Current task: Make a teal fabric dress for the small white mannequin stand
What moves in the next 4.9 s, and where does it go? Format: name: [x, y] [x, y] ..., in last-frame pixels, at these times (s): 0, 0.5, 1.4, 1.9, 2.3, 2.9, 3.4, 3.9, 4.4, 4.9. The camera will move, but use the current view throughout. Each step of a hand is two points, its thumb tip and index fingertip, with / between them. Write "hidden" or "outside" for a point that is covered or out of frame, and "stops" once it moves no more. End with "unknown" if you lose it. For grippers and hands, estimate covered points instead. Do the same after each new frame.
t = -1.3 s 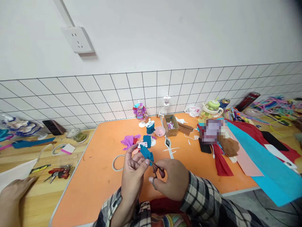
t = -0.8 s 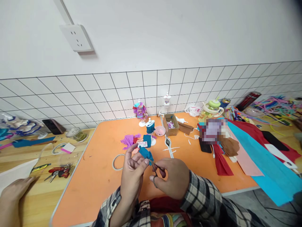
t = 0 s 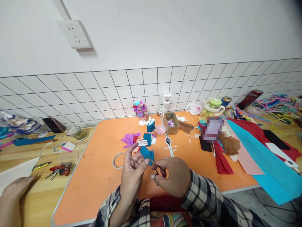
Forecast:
teal fabric piece: [147, 153] [146, 156] [146, 155] [146, 155] [146, 156] [147, 155] [149, 157] [149, 162] stops
right hand: [153, 178]/[155, 173] [153, 178]/[155, 173] [152, 177]/[153, 172] [151, 179]/[153, 173] [151, 178]/[152, 174] [152, 176]/[154, 173] [153, 176]/[160, 174] [153, 177]/[160, 176] stops

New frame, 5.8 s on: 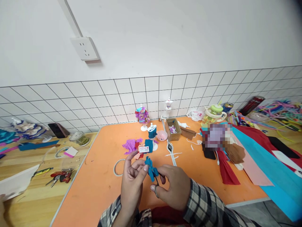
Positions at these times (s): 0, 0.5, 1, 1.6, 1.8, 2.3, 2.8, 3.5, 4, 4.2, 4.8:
left hand: [147, 165]/[137, 152] [149, 166]/[138, 152] [150, 167]/[138, 152] [146, 167]/[138, 153] [147, 166]/[138, 153] [147, 167]/[139, 155] [147, 168]/[138, 159] [146, 166]/[138, 155] [148, 166]/[139, 155] [150, 164]/[141, 154] [151, 164]/[140, 153]
right hand: [155, 187]/[162, 184] [155, 187]/[163, 187] [156, 188]/[164, 188] [157, 188]/[162, 189] [155, 189]/[161, 188] [153, 192]/[161, 189] [152, 191]/[159, 191] [152, 193]/[159, 191] [151, 192]/[158, 192] [151, 191]/[158, 190] [153, 189]/[159, 188]

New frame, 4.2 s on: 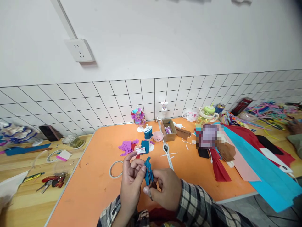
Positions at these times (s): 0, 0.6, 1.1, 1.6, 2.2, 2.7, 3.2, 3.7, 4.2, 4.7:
right hand: [146, 190]/[153, 190] [148, 188]/[154, 188] [150, 187]/[157, 185] [149, 186]/[154, 186] [149, 188]/[153, 189] [149, 189]/[152, 191] [148, 190]/[152, 191] [147, 190]/[149, 190] stops

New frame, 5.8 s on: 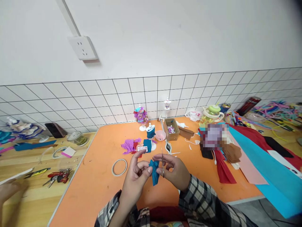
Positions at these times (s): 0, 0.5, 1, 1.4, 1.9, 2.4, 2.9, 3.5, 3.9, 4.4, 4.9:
teal fabric piece: [154, 171] [156, 171] [155, 166] [148, 178] [148, 172] [150, 172] [152, 174] [150, 171] [148, 173] [148, 177] [149, 178]
small scissors: [164, 165] [167, 164] [181, 162] [166, 182] [158, 178] [158, 178] [158, 179] [156, 175] [155, 175] [158, 178] [160, 180]
left hand: [152, 167]/[144, 152] [157, 168]/[155, 161] [151, 165]/[150, 167] [150, 162]/[148, 165] [151, 162]/[148, 164] [151, 163]/[150, 163] [153, 164]/[152, 166] [150, 162]/[149, 164] [149, 161]/[148, 164] [149, 167]/[148, 169] [151, 168]/[149, 170]
right hand: [157, 171]/[155, 159] [161, 165]/[158, 162] [173, 171]/[166, 166] [164, 197]/[158, 199] [156, 191]/[155, 188] [153, 188]/[153, 188] [153, 188]/[153, 186] [152, 186]/[154, 187] [149, 188]/[152, 188] [158, 192]/[152, 194] [158, 190]/[152, 193]

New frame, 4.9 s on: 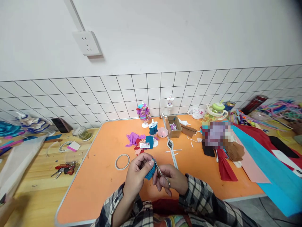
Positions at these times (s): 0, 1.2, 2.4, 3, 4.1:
small scissors: [161, 174] [164, 171] hidden [183, 167] [183, 167]
small white mannequin stand with teal bodice: [153, 129] [153, 129] [153, 129] [153, 129] [158, 135]
left hand: [153, 162]/[151, 164] [154, 161]/[153, 162] [152, 161]/[153, 160] [143, 160]/[144, 161] unknown
right hand: [160, 183]/[154, 185] [165, 175]/[155, 179] [167, 157]/[165, 152] [174, 122]/[171, 120] [158, 144]/[156, 144]

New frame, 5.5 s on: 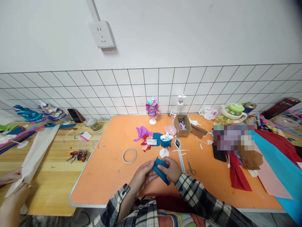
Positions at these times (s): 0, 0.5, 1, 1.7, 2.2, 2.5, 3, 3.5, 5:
teal fabric piece: [161, 170] [160, 171] [164, 172] [157, 159] [157, 161] [159, 160] [166, 163] [164, 152] [157, 178]
small white mannequin stand with teal bodice: [166, 142] [166, 142] [166, 142] [166, 142] [166, 142] [166, 142] [166, 142] [166, 142] [161, 125]
left hand: [155, 165]/[157, 165] [157, 167]/[159, 167] [159, 171]/[159, 171] [151, 161]/[153, 162] [154, 164]/[156, 162] [154, 164]/[156, 163] [160, 159]/[159, 156] [158, 150]/[158, 147] [150, 175]/[154, 173]
right hand: [158, 167]/[160, 166] [158, 165]/[158, 162] [162, 159]/[162, 162] [162, 170]/[160, 166] [162, 168]/[162, 160] [165, 162]/[164, 162] [168, 160]/[166, 159] [169, 151]/[168, 150] [159, 143]/[160, 146]

